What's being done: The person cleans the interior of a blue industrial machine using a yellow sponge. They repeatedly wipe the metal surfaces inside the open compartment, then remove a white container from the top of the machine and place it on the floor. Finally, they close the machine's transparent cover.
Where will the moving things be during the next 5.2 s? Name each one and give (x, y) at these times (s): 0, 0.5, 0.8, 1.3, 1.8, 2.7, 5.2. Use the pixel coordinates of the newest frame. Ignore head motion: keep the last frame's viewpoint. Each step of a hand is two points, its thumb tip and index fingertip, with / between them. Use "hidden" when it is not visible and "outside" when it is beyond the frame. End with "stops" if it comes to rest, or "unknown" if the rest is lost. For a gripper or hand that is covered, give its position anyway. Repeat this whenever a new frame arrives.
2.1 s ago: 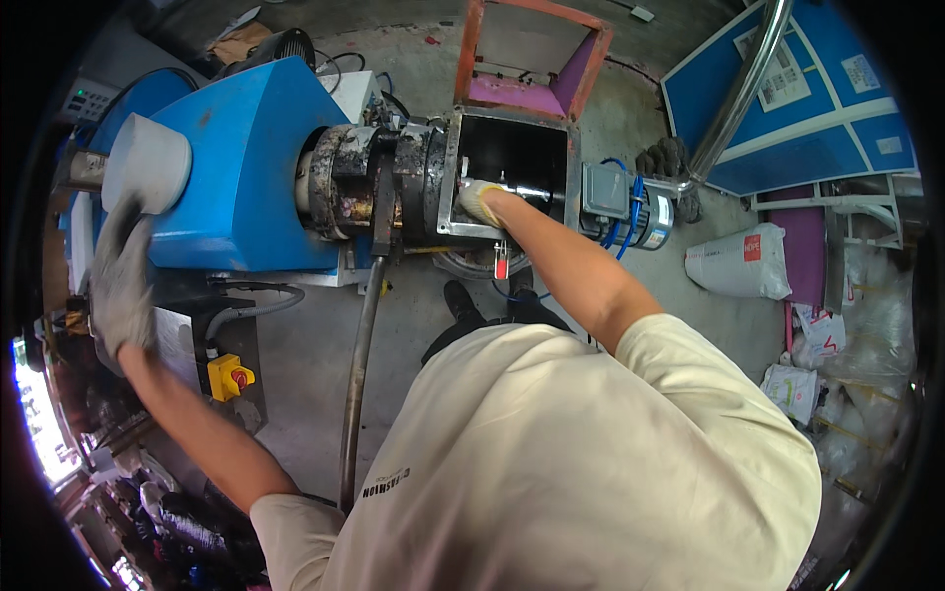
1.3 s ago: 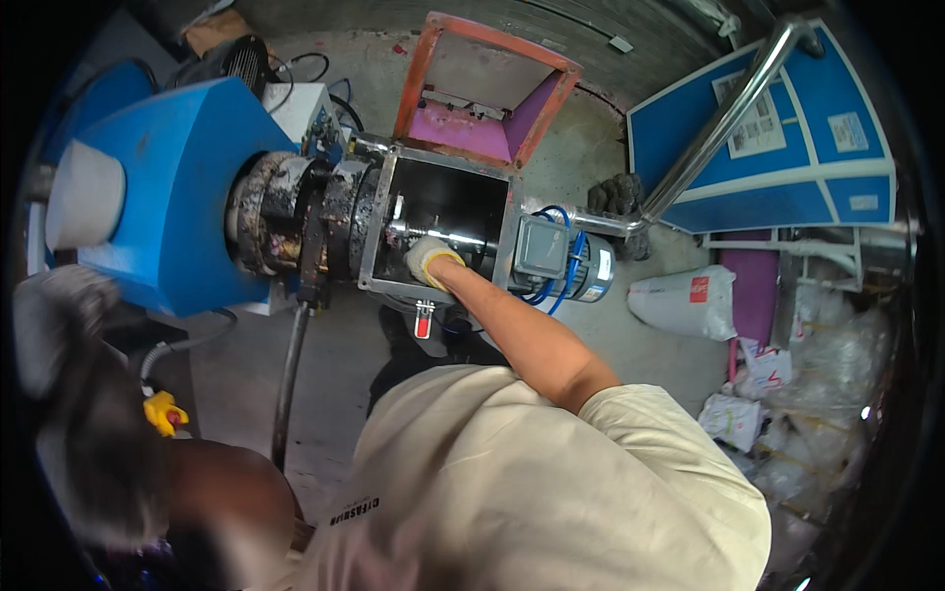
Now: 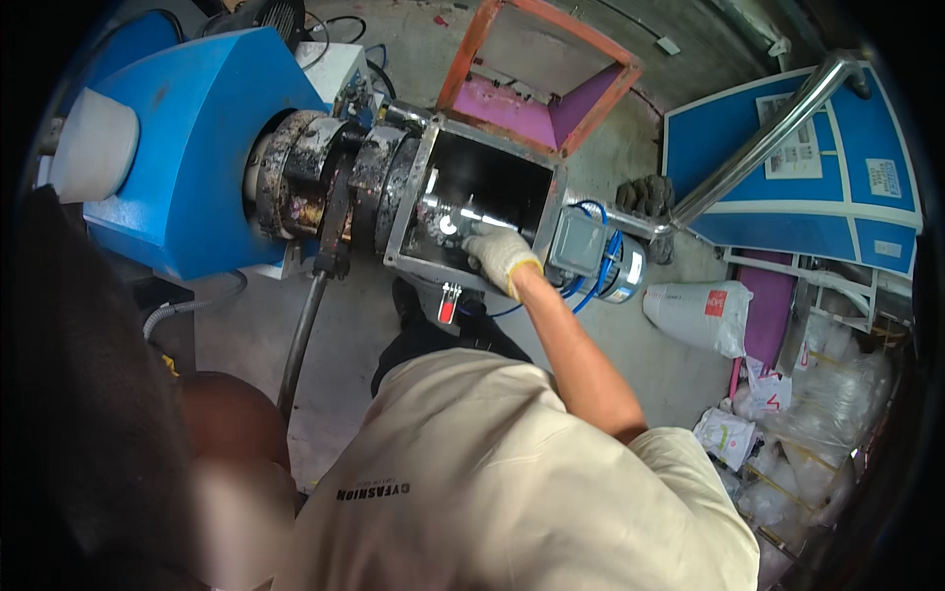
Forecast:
metal scraper: (475, 226) (481, 227) (489, 246) (489, 249) (461, 245) (458, 233) hidden
left hand: (129, 365)/(56, 277) (153, 347)/(89, 270) (186, 352)/(118, 288) (280, 339)/(229, 309) (307, 281)/(265, 244) (329, 295)/(276, 255) unknown
right hand: (469, 245)/(466, 241) (491, 248)/(488, 248) (498, 256)/(498, 258) (499, 269)/(498, 264) (475, 260)/(477, 254) (472, 259)/(469, 259) (853, 274)/(845, 234)

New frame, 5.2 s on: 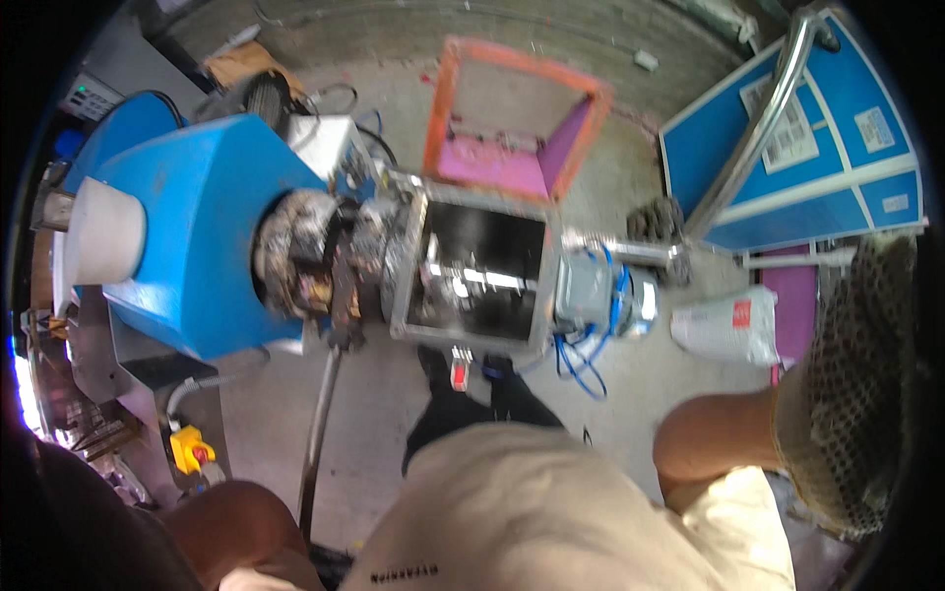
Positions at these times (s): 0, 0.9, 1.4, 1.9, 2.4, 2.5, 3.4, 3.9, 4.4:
metal scraper: hidden (750, 173) (582, 232) (489, 269) (441, 288) (449, 292) (430, 243) hidden hidden
right hand: (863, 267)/(846, 223) (730, 242)/(694, 230) (439, 308)/(440, 310) (438, 310)/(440, 312) (454, 291)/(456, 296) (464, 296)/(466, 302) (431, 249)/(437, 259) (438, 260)/(443, 260) (430, 299)/(432, 297)

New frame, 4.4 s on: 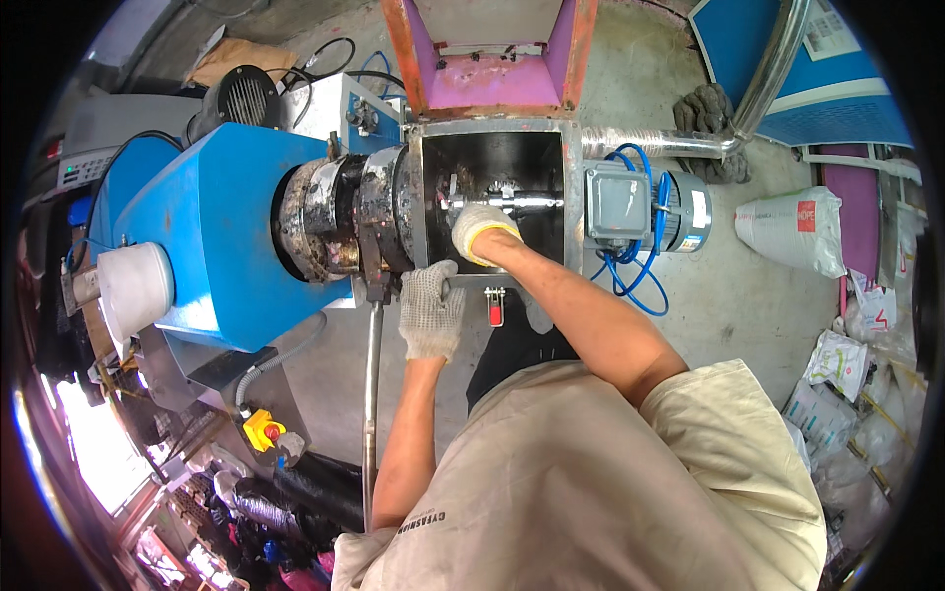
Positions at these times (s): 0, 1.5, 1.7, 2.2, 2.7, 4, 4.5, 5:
metal scraper: hidden (457, 210) (465, 186) hidden hidden (514, 184) stops
left hand: (454, 295)/(451, 272) (457, 296)/(452, 273) (456, 296)/(452, 273) (453, 298)/(450, 272) (453, 299)/(452, 277) (433, 179)/(428, 176) (432, 185)/(427, 181) (442, 221)/(437, 220)
right hand: (461, 234)/(464, 231) (472, 217)/(476, 220) (468, 200)/(478, 202) (458, 190)/(462, 191) (463, 204)/(464, 207) (543, 207)/(543, 210) stops

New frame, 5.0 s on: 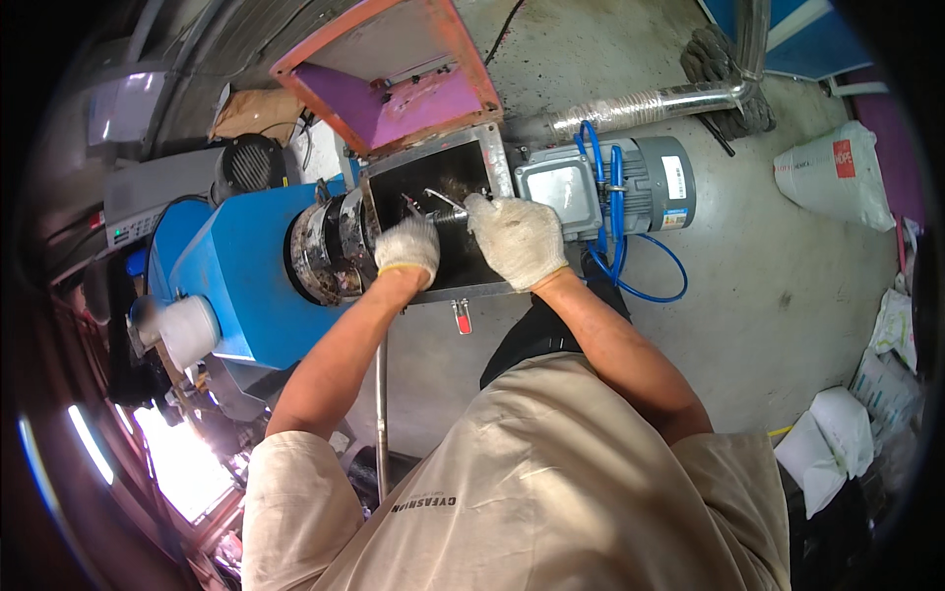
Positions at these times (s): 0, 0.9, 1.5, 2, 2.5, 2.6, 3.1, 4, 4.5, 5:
metal scraper: (446, 199) (448, 200) (452, 200) (462, 213) (459, 211) (455, 200) (422, 194) (415, 201) (408, 203) (419, 203)
left hand: (423, 238)/(421, 237) (409, 214)/(406, 213) (443, 251)/(445, 246) (467, 237)/(469, 238) (425, 214)/(441, 214) (437, 209)/(448, 215) (506, 203)/(493, 182) (508, 205)/(498, 182) (506, 208)/(495, 181) (500, 205)/(490, 182)
right hand: (481, 218)/(484, 212) (483, 217)/(482, 212) (483, 218)/(481, 205) (487, 219)/(481, 199) (482, 220)/(486, 208) (478, 216)/(482, 205) (433, 193)/(430, 185) (428, 199)/(428, 192) (420, 203)/(424, 195) (420, 193)/(424, 186)

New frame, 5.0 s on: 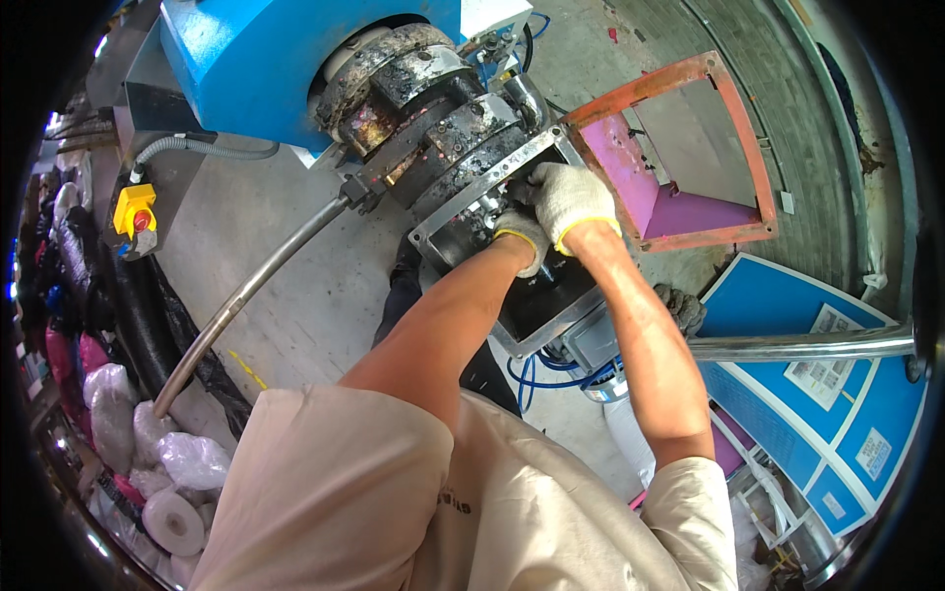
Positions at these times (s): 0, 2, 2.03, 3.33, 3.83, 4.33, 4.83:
left hand: (534, 254)/(542, 227) (552, 245)/(554, 223) (553, 244)/(555, 222) (543, 242)/(543, 222) (554, 251)/(551, 232) (543, 243)/(543, 218) (546, 242)/(542, 227)
right hand: (539, 192)/(540, 186) (530, 196)/(537, 193) (531, 197)/(537, 194) (531, 180)/(536, 173) (534, 188)/(536, 184) (536, 185)/(541, 177) (533, 176)/(542, 164)

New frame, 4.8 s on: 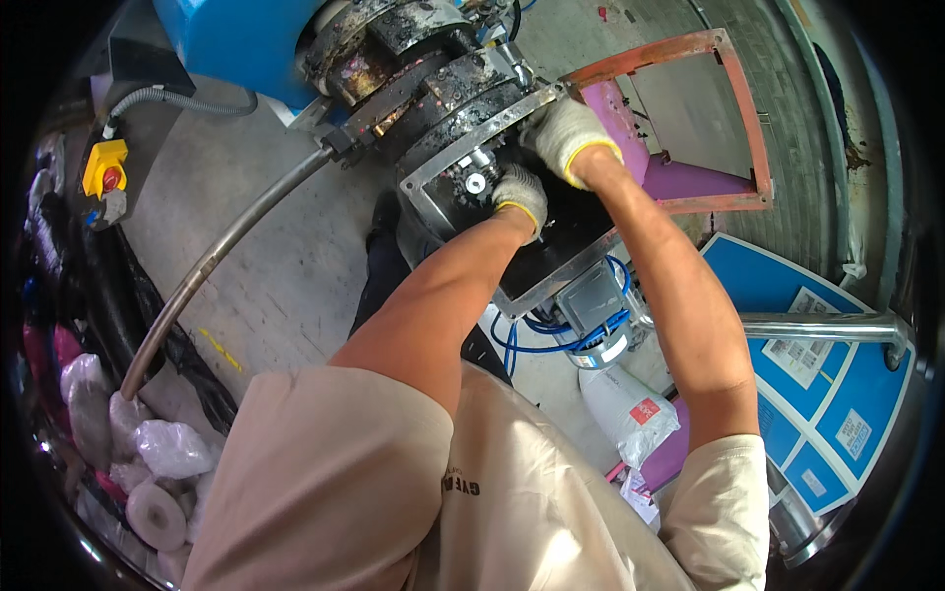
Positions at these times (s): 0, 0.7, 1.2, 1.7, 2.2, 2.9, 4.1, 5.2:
metal scraper: (524, 142) (525, 145) (513, 136) (521, 132) (506, 145) hidden hidden (499, 131)
left hand: (533, 206)/(528, 191) (533, 199)/(536, 177) (538, 208)/(540, 186) (539, 204)/(537, 183) (533, 214)/(533, 191) (531, 225)/(526, 198) (470, 222)/(481, 215) (470, 230)/(481, 218)
right hand: (528, 134)/(536, 124) (536, 141)/(532, 143) (527, 144)/(529, 137) (532, 143)/(535, 134) (508, 155)/(510, 147) (503, 162)/(504, 165) (451, 148)/(448, 151) (504, 146)/(499, 152)

